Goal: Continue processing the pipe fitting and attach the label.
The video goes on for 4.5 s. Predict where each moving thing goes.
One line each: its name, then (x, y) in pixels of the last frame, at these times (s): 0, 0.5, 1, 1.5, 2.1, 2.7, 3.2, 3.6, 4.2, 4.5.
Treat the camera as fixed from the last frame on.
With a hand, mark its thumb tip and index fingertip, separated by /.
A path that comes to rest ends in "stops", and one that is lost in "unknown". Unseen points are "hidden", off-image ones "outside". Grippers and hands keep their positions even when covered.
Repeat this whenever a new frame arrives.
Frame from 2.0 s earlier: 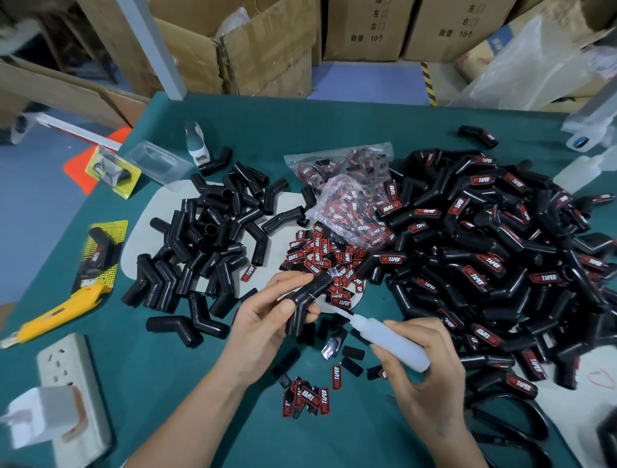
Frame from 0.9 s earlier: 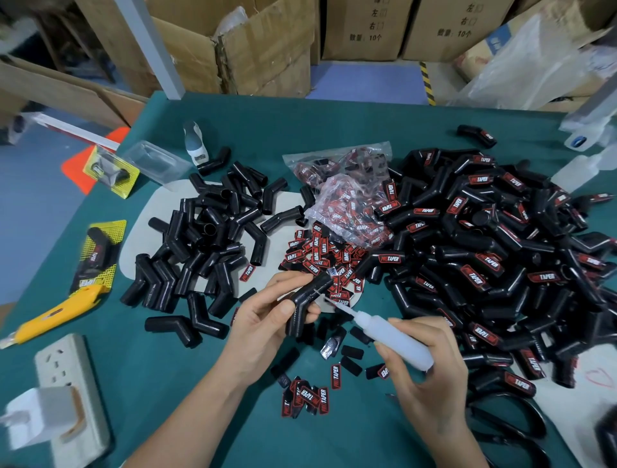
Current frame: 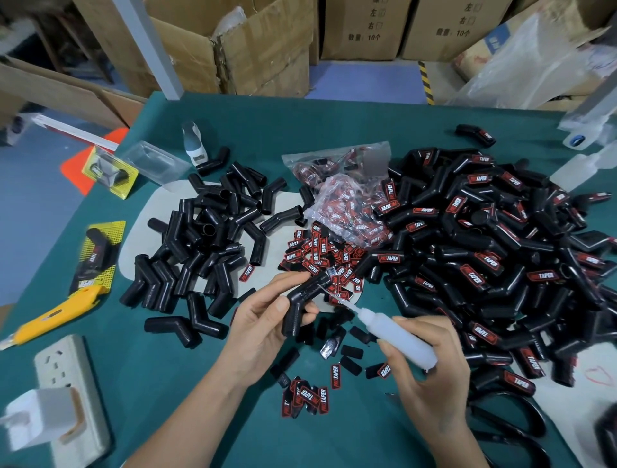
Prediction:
black elbow pipe fitting: (302, 295) (302, 295) (305, 294) (309, 297) (304, 284) (295, 286) (297, 291) (297, 293) (287, 285) (287, 286)
white plastic glue bottle: (397, 338) (393, 339) (384, 315) (384, 315) (385, 310) stops
small red TAPER label with black back: (360, 335) (360, 335) (360, 335) (360, 335) (360, 335) (360, 335) (357, 334) (357, 354) (336, 305) (332, 311)
left hand: (289, 294)/(306, 274) (290, 295)/(305, 276) (299, 298)/(309, 274) (301, 299)/(314, 276) (301, 299)/(307, 268) (292, 290)/(287, 276) (294, 296)/(290, 280) (296, 296)/(295, 281) (285, 289)/(276, 255) (281, 289)/(276, 274)
right hand: (389, 334)/(399, 317) (382, 342)/(393, 321) (372, 325)/(383, 303) (377, 320)/(382, 300) (375, 315)/(383, 299) (386, 325)/(406, 305) (378, 363)/(372, 339) (366, 358)/(368, 362) (338, 309)/(342, 282) (344, 313)/(341, 308)

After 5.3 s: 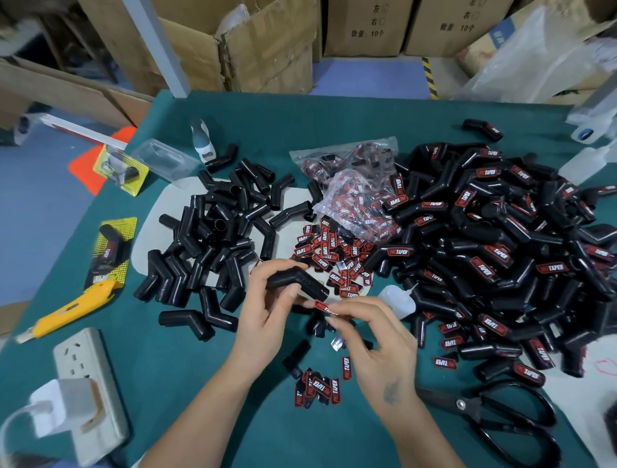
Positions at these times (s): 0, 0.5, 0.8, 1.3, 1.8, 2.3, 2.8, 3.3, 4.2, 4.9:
black elbow pipe fitting: (299, 278) (303, 284) (309, 288) (312, 294) stops
left hand: (292, 282)/(292, 261) (295, 286)/(297, 264) (303, 289)/(309, 275) (309, 297)/(311, 280) (312, 299)/(313, 281) (301, 295)/(308, 276) (297, 288)/(296, 259) (300, 293)/(305, 262) (303, 290)/(303, 261) (301, 289)/(301, 259)
right hand: (333, 315)/(333, 304) (343, 308)/(345, 305) (336, 311)/(341, 307) (334, 310)/(337, 307) (333, 309)/(335, 309) (337, 312)/(337, 302) (333, 315)/(336, 317) (327, 320)/(327, 322) stops

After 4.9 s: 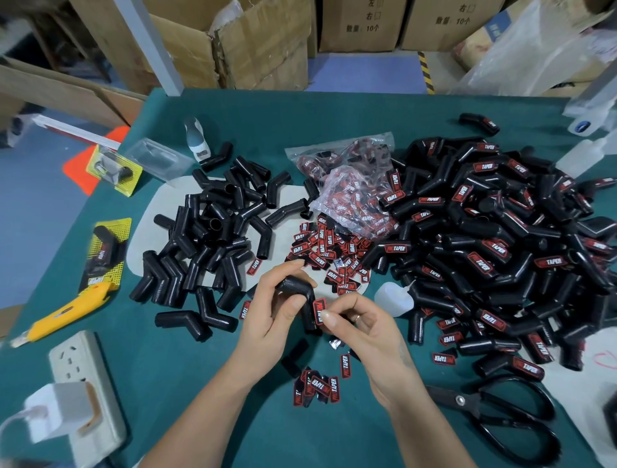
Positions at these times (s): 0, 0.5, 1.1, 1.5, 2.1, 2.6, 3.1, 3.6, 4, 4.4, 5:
left hand: (297, 288)/(297, 258) (298, 288)/(298, 256) (299, 289)/(300, 256) (300, 288)/(299, 257) (301, 287)/(300, 255) (302, 287)/(303, 255) (305, 292)/(307, 257) (305, 296)/(307, 256) (308, 290)/(304, 252) (310, 293)/(304, 255) (309, 296)/(303, 256)
right hand: (324, 317)/(325, 320) (319, 313)/(322, 318) (321, 314)/(322, 317) (323, 312)/(323, 317) (319, 312)/(320, 318) (320, 313)/(322, 319) (318, 316)/(321, 320) (321, 315)/(323, 318) (321, 314)/(323, 318) (320, 314)/(326, 318) (321, 311)/(326, 308)

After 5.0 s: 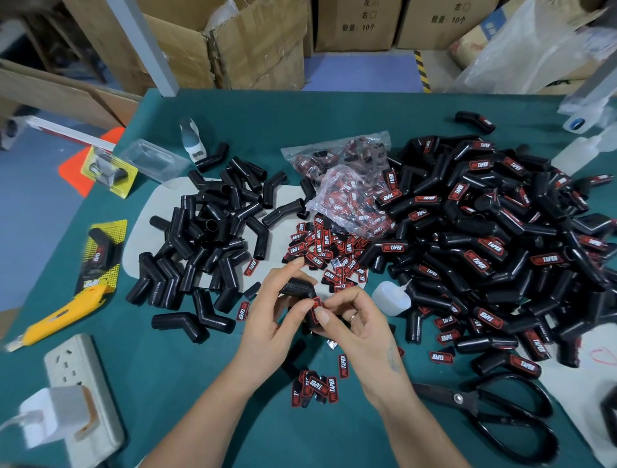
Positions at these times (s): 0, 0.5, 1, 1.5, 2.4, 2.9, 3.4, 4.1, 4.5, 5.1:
black elbow pipe fitting: (305, 292) (292, 284) (299, 291) (299, 294) (306, 299) (307, 301) (313, 298) (314, 295) (313, 294) (305, 298)
small red TAPER label with black back: (315, 309) (310, 290) (319, 298) (319, 300) (325, 307) (326, 310) (328, 306) (327, 303) (327, 302) (324, 294)
left hand: (305, 296)/(299, 256) (288, 285)/(273, 252) (308, 297)/(289, 271) (302, 299)/(283, 269) (310, 304)/(291, 271) (314, 311)/(298, 279) (308, 305)/(314, 305) (313, 301)/(323, 292) (312, 301)/(320, 289) (312, 298)/(320, 285)
right hand: (318, 311)/(323, 307) (321, 306)/(321, 300) (321, 302)/(325, 310) (319, 308)/(326, 316) (324, 310)/(325, 310) (322, 311)/(326, 312) (322, 307)/(322, 308) (334, 300)/(327, 309) (334, 299)/(327, 312) (347, 290)/(326, 309)

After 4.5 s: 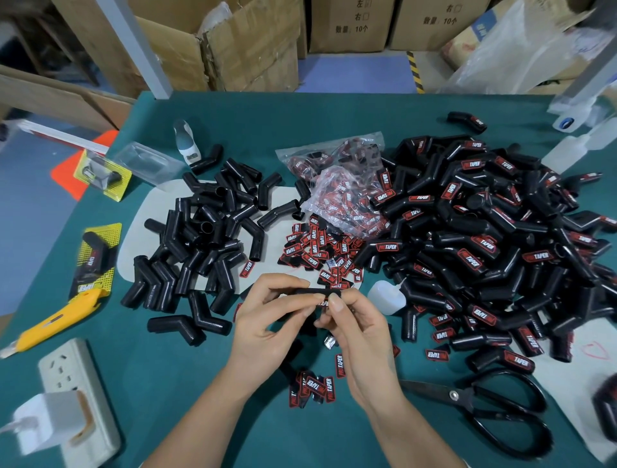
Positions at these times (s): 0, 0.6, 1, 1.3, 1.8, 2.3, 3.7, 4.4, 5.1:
black elbow pipe fitting: (308, 294) (300, 298) (301, 301) (300, 303) (304, 295) (307, 306) (292, 305) stops
right hand: (329, 299)/(323, 312) (341, 289)/(322, 309) (327, 300)/(318, 305) (328, 298)/(316, 305) (331, 294)/(318, 310) (329, 296)/(327, 316) (325, 301)/(322, 289) stops

